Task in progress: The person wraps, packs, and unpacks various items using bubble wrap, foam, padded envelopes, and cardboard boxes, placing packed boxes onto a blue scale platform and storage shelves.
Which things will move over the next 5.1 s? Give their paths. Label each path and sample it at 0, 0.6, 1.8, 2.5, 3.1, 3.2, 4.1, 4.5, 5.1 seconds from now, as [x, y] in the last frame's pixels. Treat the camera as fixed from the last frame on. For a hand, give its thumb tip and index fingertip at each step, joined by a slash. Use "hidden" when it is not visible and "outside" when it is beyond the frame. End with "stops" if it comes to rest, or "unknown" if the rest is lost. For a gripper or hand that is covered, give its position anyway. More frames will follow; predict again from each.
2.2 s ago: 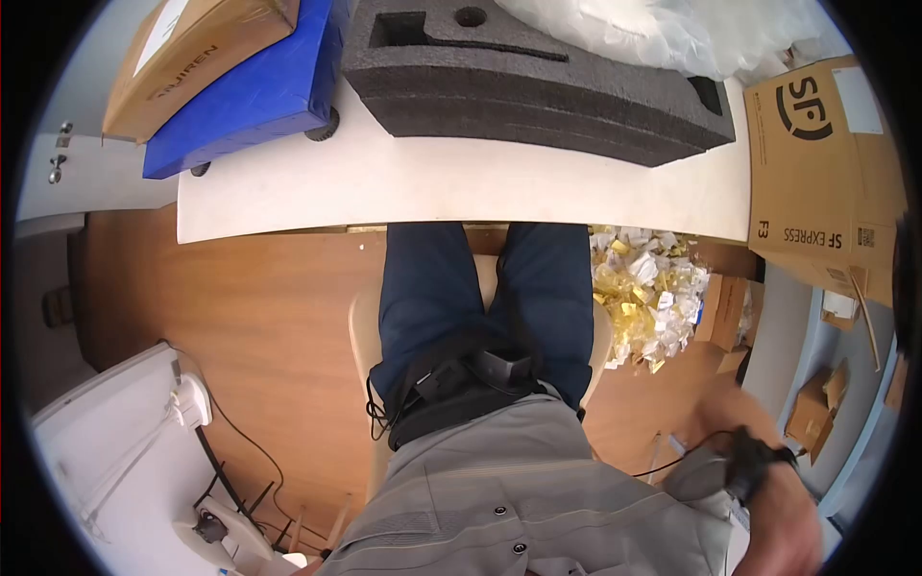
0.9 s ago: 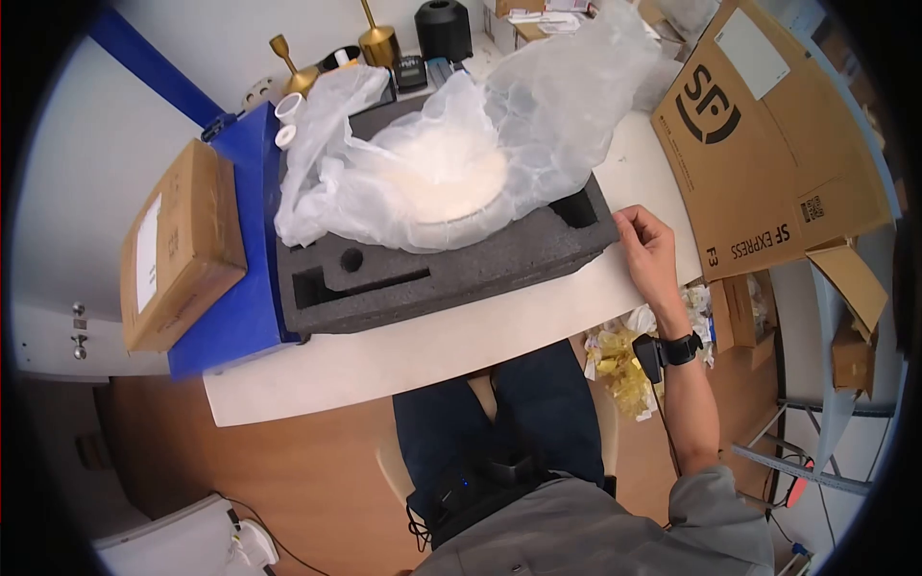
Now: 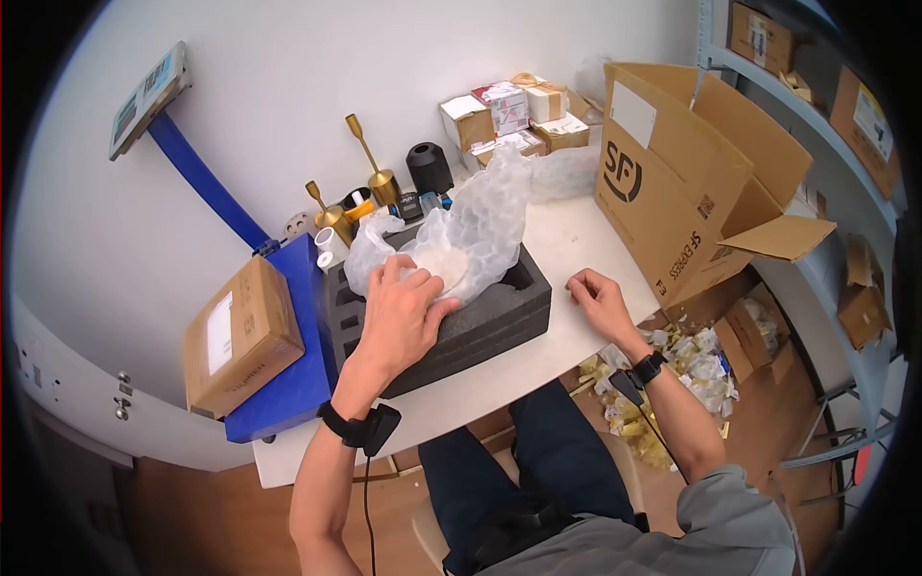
large white bowl in bubble wrap: [439, 264] [384, 224] [557, 195] [529, 205] stops
small white round dish in bubble wrap: hidden [420, 304] [420, 304] [420, 304] [420, 304] [420, 304] [396, 297] [526, 115] [536, 170]
left hand: [452, 306]/[435, 294] [342, 209]/[360, 220] [571, 218]/[549, 217] [504, 208]/[506, 194] [426, 382]/[392, 347] stops
right hand: [571, 283]/[570, 288] [516, 326]/[523, 294] [569, 251]/[586, 183] [553, 241]/[552, 222] [515, 248]/[513, 213] [464, 289]/[472, 268] [422, 264]/[429, 236] [545, 132]/[555, 118] [547, 157]/[567, 120]

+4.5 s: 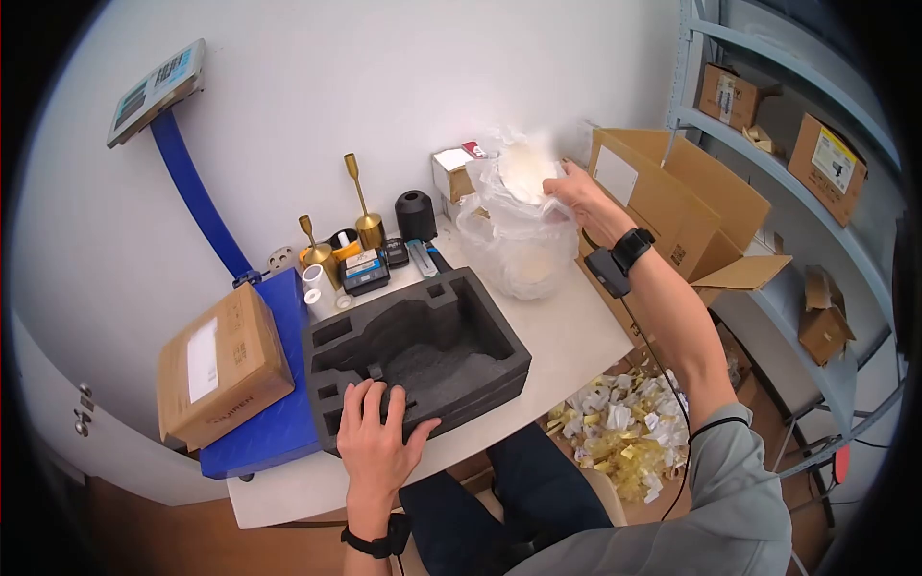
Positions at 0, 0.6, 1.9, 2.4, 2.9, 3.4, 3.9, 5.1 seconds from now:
dark gray foam insert: [418, 360] [418, 360] [420, 374] [405, 385] [402, 385] [405, 380] [408, 380] [416, 374]
large white bowl in bubble wrap: [523, 256] [523, 256] [523, 256] [523, 256] [517, 240] [493, 237] stops
small white round dish in bubble wrap: [524, 173] [523, 224] [523, 224] [523, 224] [521, 217] [489, 208] stops
left hand: [431, 423]/[398, 394] [435, 420]/[400, 390] [392, 469]/[352, 420] [401, 424]/[384, 398] [413, 386]/[394, 359] [399, 401]/[375, 375] [370, 434]/[344, 412] [359, 440]/[340, 407]
right hand: [540, 189]/[546, 176] [540, 212]/[559, 179] [537, 368]/[497, 357] [512, 379]/[494, 360] [542, 243]/[560, 233] [568, 241]/[556, 234] [527, 225]/[527, 210] [573, 83]/[593, 65]

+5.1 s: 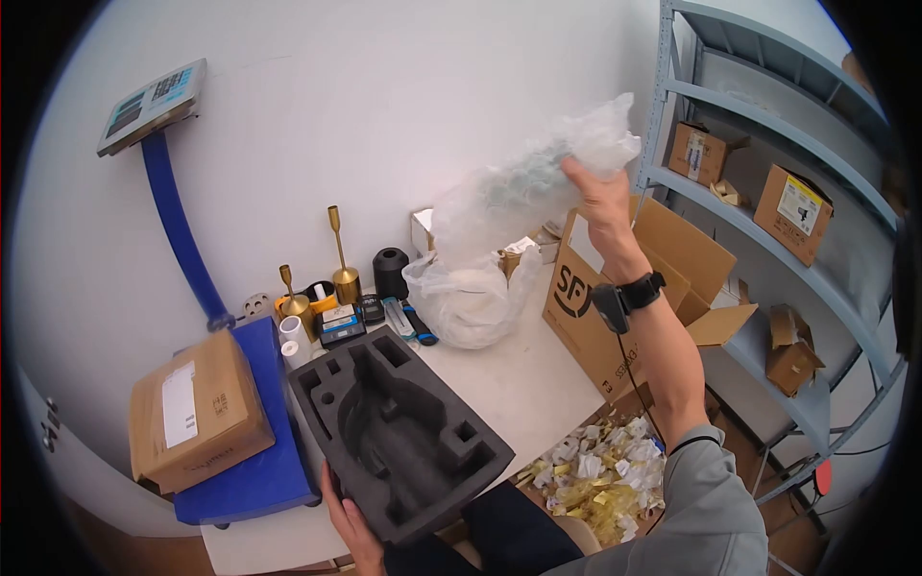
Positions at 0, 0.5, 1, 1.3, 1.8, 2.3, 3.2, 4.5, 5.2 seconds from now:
long bubble-wrapped glass vase: [530, 184] [418, 333] [395, 403] [384, 418] [393, 406] [396, 400] [403, 428] [396, 448] [392, 447]
left hand: [346, 497]/[323, 463] [352, 427]/[288, 373] [417, 457]/[357, 421] [417, 470]/[380, 433] [421, 463]/[341, 415] [435, 444]/[338, 404] [428, 464]/[369, 424] [427, 484]/[396, 466] [408, 497]/[382, 479]
right hand: [564, 159]/[582, 138] [478, 238]/[451, 221] [360, 343]/[351, 317] [347, 374]/[359, 327] [362, 358]/[361, 334] [369, 333]/[360, 342] [353, 391]/[360, 351] [434, 477]/[396, 438] [457, 508]/[439, 481]

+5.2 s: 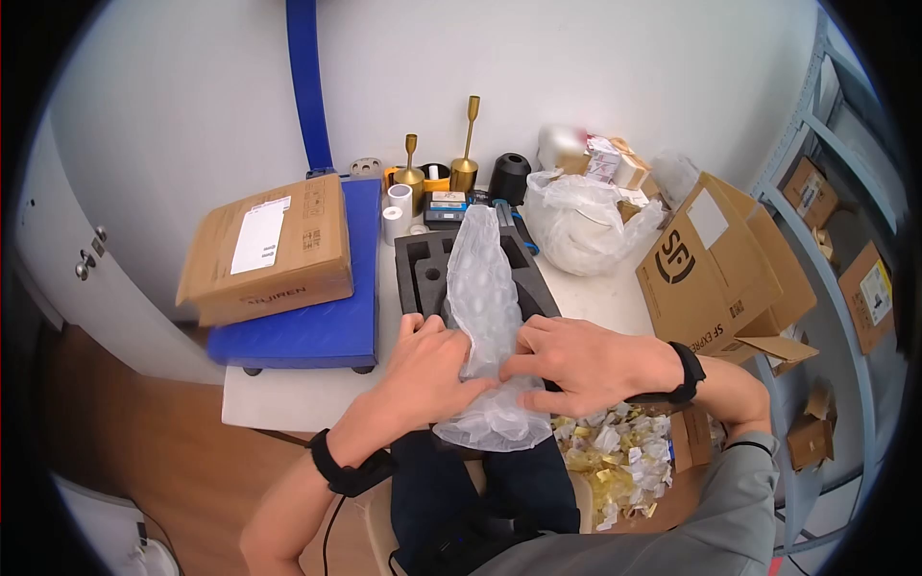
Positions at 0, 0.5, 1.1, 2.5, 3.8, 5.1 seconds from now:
long bubble-wrapped glass vase: [486, 328] [475, 323] [482, 333] [486, 343] [474, 343] [476, 342]
large SF Express cardboard box: [723, 271] [723, 271] [723, 271] [723, 271] [723, 271] [740, 292]
left hand: [475, 387]/[456, 361] [460, 360]/[464, 353] [457, 307]/[466, 269] [421, 361]/[380, 314] [418, 333]/[411, 294] [439, 348]/[404, 305]
right hand: [529, 410]/[519, 377] [491, 419]/[504, 399] [494, 407]/[493, 397] [585, 329]/[584, 293] [537, 325]/[527, 292] [777, 313]/[778, 303]

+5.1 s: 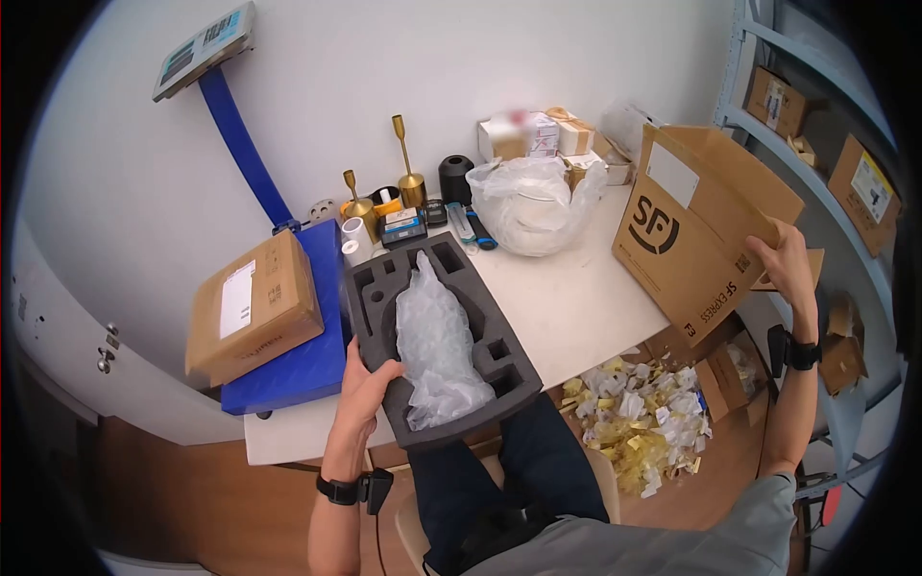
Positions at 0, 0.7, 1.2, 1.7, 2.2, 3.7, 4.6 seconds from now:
dark gray foam insert: [439, 341] [401, 376] [170, 378] [277, 135] [514, 163] [462, 290] [465, 316]
long bubble-wrapped glass vase: [436, 348] [364, 397] [115, 461] [182, 132] [483, 108] [441, 292] [441, 313]
large SF Express cardboard box: [706, 230] [723, 284] [536, 322] [555, 356] [555, 356] [427, 332] [386, 300]
left hand: [399, 362]/[368, 330] [325, 422]/[318, 380] [111, 469]/[107, 441] [135, 118]/[165, 102] outside [268, 354]/[282, 289] [265, 366]/[282, 312]
right hand: [752, 243]/[752, 231] [812, 376]/[816, 368] [668, 397]/[657, 382] [729, 191]/outside [720, 252]/[724, 134] [541, 342]/[500, 333] [490, 374]/[420, 335]

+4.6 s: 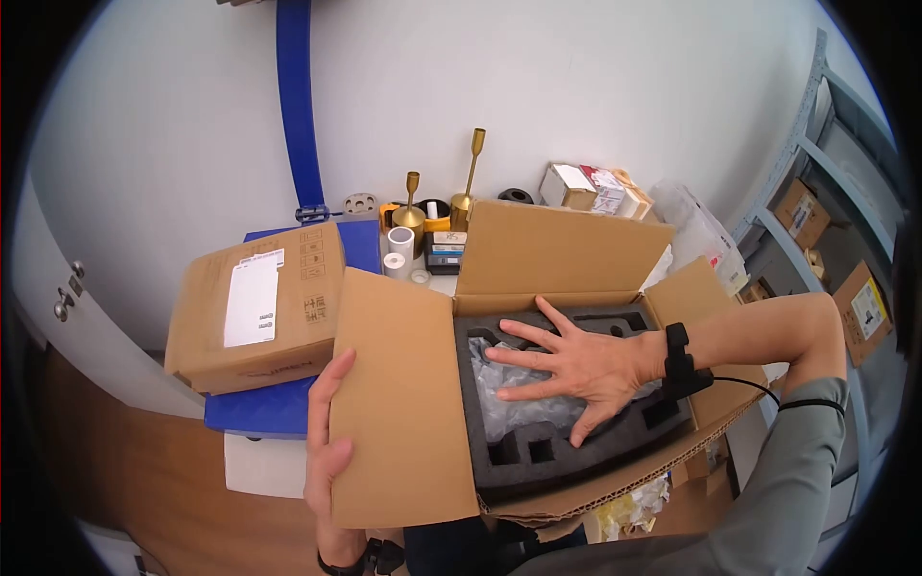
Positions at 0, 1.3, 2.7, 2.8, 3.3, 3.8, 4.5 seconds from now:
dark gray foam insert: [569, 392] [641, 409] hidden hidden hidden hidden hidden
long bubble-wrapped glass vase: [547, 386] [627, 409] hidden hidden hidden hidden hidden
large SF Express cardboard box: [540, 382] [673, 389] [640, 394] [635, 393] [619, 396] [599, 406] [622, 400]
left hand: [347, 443]/[350, 351] [548, 498]/[477, 386] [514, 433]/[442, 366] [524, 434]/[448, 358] [484, 357]/[456, 313] [489, 338]/[477, 320] [182, 327]/[186, 330]
right hand: [570, 447]/[500, 398] [703, 391]/[718, 305] [694, 361]/[647, 363] [670, 375]/[657, 343] [672, 367]/[665, 328] stops

